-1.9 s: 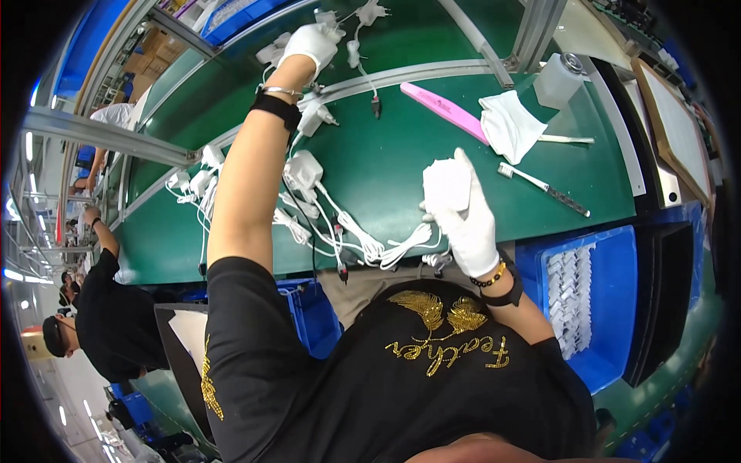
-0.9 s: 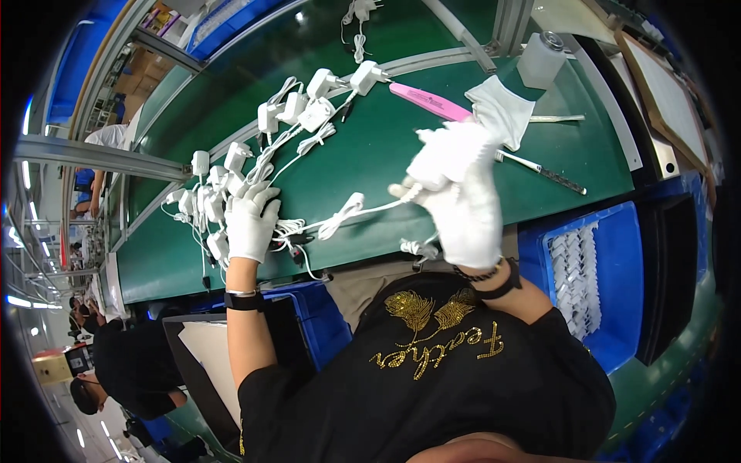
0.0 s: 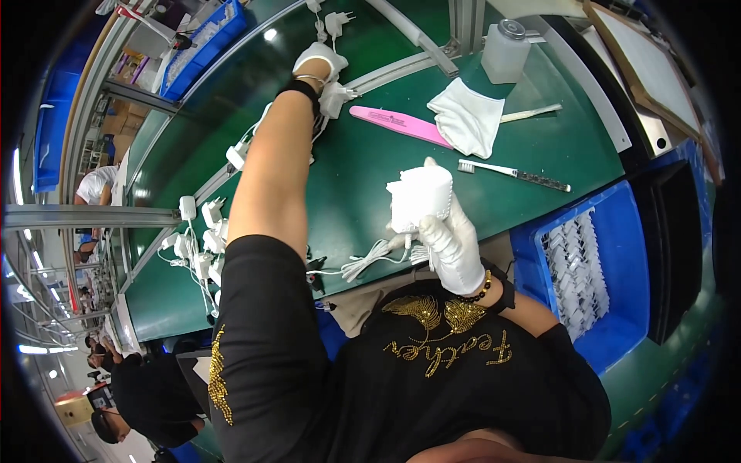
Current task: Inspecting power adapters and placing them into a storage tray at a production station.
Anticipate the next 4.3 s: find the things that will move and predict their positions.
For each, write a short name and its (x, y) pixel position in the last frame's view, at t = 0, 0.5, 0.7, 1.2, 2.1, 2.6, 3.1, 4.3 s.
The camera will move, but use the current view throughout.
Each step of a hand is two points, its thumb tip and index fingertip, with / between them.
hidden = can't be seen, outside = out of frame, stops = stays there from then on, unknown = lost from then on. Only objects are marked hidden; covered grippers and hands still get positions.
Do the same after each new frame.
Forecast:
pair of white power adapters: (418, 198) (418, 173) (397, 166) (336, 221) hidden hidden (681, 283) hidden
white power adapter: hidden (307, 150) (298, 169) stops
left hand: (342, 61)/(330, 58) (254, 114)/(251, 111) (261, 207)/(255, 200) (290, 282)/(288, 271) (237, 260)/(232, 250) (397, 298)/(406, 280) (399, 235)/(402, 217) (352, 207)/(344, 185)
right hand: (419, 217)/(424, 161) (441, 172)/(400, 156) (437, 162)/(379, 149) (306, 231)/(320, 162) (339, 218)/(328, 167) (620, 284)/(632, 197) (689, 305)/(694, 274) (622, 210)/(631, 213)

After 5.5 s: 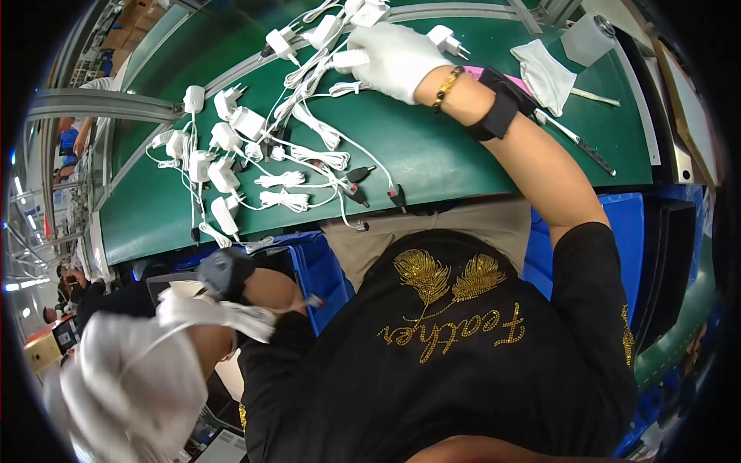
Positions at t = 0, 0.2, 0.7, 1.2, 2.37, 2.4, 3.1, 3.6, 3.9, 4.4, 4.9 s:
white power adapter: (104, 388) (161, 160) (394, 139) (409, 152) (393, 162) (386, 163) (488, 131) (491, 148) (504, 157) (667, 251) (600, 247)
white power adapter: (351, 59) (389, 22) (481, 142) (448, 145) (466, 160) (470, 159) (514, 113) (513, 126) (530, 138) (675, 267) (604, 252)
left hand: (61, 277)/(49, 206) (141, 216)/(148, 133) (431, 164)/(384, 109) (436, 183)/(396, 120) (403, 166)/(391, 131) (395, 159)/(386, 127) (381, 92)/(368, 64) (351, 115)/(340, 96) (418, 141)/(403, 80) (553, 272)/(571, 248) (555, 247)/(562, 228)
right hand: (353, 65)/(353, 48) (417, 43)/(406, 17) (504, 129)/(480, 105) (445, 184)/(448, 112) (451, 188)/(464, 120) (455, 183)/(468, 116) (545, 116)/(481, 92) (543, 121)/(474, 101) (562, 132)/(489, 108) (686, 287)/(684, 254) (601, 239)/(609, 253)

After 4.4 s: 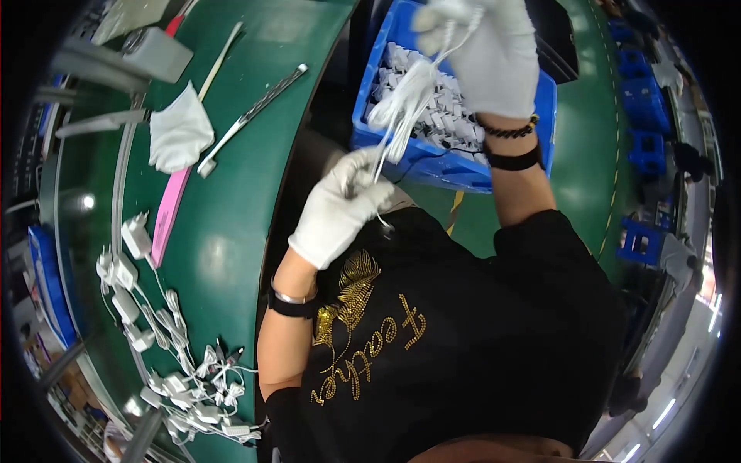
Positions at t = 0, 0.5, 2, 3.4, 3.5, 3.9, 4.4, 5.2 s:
white power adapter: (440, 12) (441, 67) hidden hidden hidden hidden hidden hidden
white power adapter: (469, 6) (448, 64) hidden hidden hidden hidden hidden hidden
white power adapter: (124, 272) (124, 272) (101, 317) (211, 331) (210, 333) (204, 337) (174, 307) (186, 264)
white power adapter: (137, 236) (137, 236) (146, 228) (225, 279) (224, 277) (215, 274) (174, 274) (173, 220)
left hand: (392, 199)/(383, 153) (391, 150)/(377, 128) (102, 310)/(86, 310) (236, 326)/(188, 331) (234, 326)/(184, 331) (205, 353)/(180, 322) (148, 352)/(135, 308) (146, 324)/(127, 316)
right hand: outside (432, 62)/(453, 58) (140, 251)/(121, 226) (240, 312)/(189, 283) (238, 307)/(184, 278) (230, 311)/(185, 260) (175, 323)/(144, 268) (162, 202)/(146, 270)

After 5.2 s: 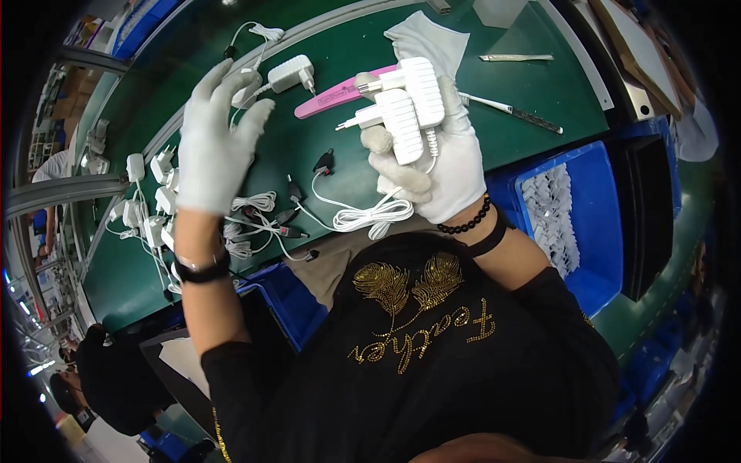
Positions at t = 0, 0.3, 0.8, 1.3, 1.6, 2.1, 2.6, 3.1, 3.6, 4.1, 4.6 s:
white power adapter: (398, 125) (415, 135) (681, 181) (642, 254) (570, 228) hidden hidden hidden hidden hidden hidden
white power adapter: (421, 90) (434, 92) (703, 206) (655, 259) (575, 232) hidden hidden hidden hidden hidden hidden
white power adapter: (245, 88) (245, 88) (245, 88) (245, 88) (245, 88) (245, 89) (245, 90) (127, 178) (246, 188) (309, 179) (324, 201)
white power adapter: (289, 73) (289, 73) (289, 73) (289, 73) (289, 73) (289, 73) (289, 73) (289, 73) (360, 52) (501, 43) (366, 179)
left hand: (259, 108)/(250, 82) (406, 251)/(393, 165) (429, 251)/(443, 211) (398, 166)/(399, 150) (382, 164)/(379, 148) (401, 170)/(404, 155) (286, 74)/(279, 50) (126, 167)/(115, 155) (227, 228)/(220, 168) (349, 208)/(289, 148) (356, 221)/(304, 176)
right hand: (449, 76)/(358, 82) (457, 64)/(364, 67) (709, 201)/(699, 160) (658, 267)/(648, 250) (575, 218)/(576, 230) (552, 218)/(565, 221) (613, 172)/(617, 162) (356, 66)/(330, 29) (238, 43)/(230, 33) (402, 162)/(384, 66) (355, 221)/(351, 140)

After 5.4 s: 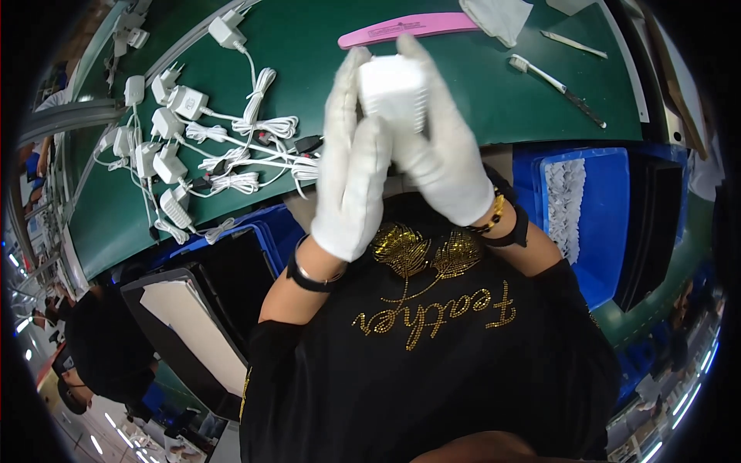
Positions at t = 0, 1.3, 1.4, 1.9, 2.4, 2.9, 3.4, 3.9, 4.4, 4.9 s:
white power adapter: (380, 93) (653, 140) (673, 189) (626, 268) (559, 233) hidden hidden hidden hidden hidden
white power adapter: (402, 90) (662, 151) (681, 207) (633, 271) (562, 240) hidden hidden hidden hidden hidden
white power adapter: (226, 31) (226, 31) (226, 31) (226, 31) (226, 31) (226, 31) (226, 31) (225, 27) (274, 7) (390, 84)
white power adapter: (188, 102) (188, 102) (188, 102) (188, 102) (188, 102) (188, 102) (188, 102) (187, 92) (201, 64) (330, 93)
left hand: (360, 110)/(348, 58) (454, 189)/(476, 151) (454, 161)/(471, 127) (430, 114)/(441, 101) (406, 109)/(412, 95) (427, 119)/(441, 108) outside/(171, 12) (225, 78)/(198, 77) (223, 61)/(193, 47) (320, 113)/(282, 69)
right hand: (385, 122)/(402, 43) (691, 202)/(685, 162) (702, 248)/(705, 210) (630, 267)/(625, 260) (565, 221)/(574, 230) (562, 228)/(575, 233) (625, 169)/(627, 158) (223, 39)/(215, 15) (260, 12)/(267, 8) (383, 122)/(390, 43)

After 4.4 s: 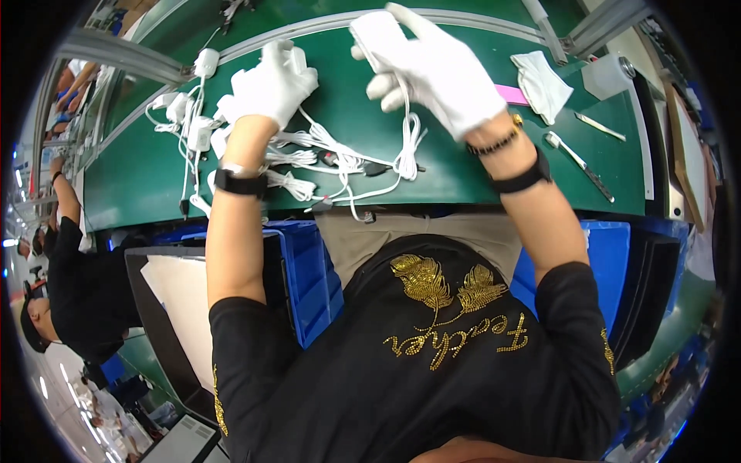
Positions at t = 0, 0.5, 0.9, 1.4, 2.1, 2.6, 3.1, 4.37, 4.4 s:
white power adapter: (380, 41) (456, 138) (463, 163) (469, 151) (514, 126) (500, 130) (505, 124) (646, 281) (644, 293)
white power adapter: (289, 64) (413, 131) (416, 152) (412, 168) (483, 134) (471, 140) (479, 135) (642, 263) (639, 275)
bunch of white power adapters: hidden hidden hidden outside outside outside outside (359, 44) (359, 44)
left hand: (308, 69)/(282, 45) (412, 147)/(375, 98) (443, 185)/(398, 122) (447, 207)/(415, 141) outside outside (281, 27)/(278, 18) (535, 275)/(550, 244) (539, 273)/(555, 246)
right hand: (375, 42)/(372, 38) (448, 168)/(462, 103) (449, 193)/(469, 134) (451, 187)/(470, 122) (528, 140)/(500, 99) (527, 137)/(488, 102) (530, 135)/(490, 94) (658, 294)/(658, 258) (655, 305)/(658, 277)

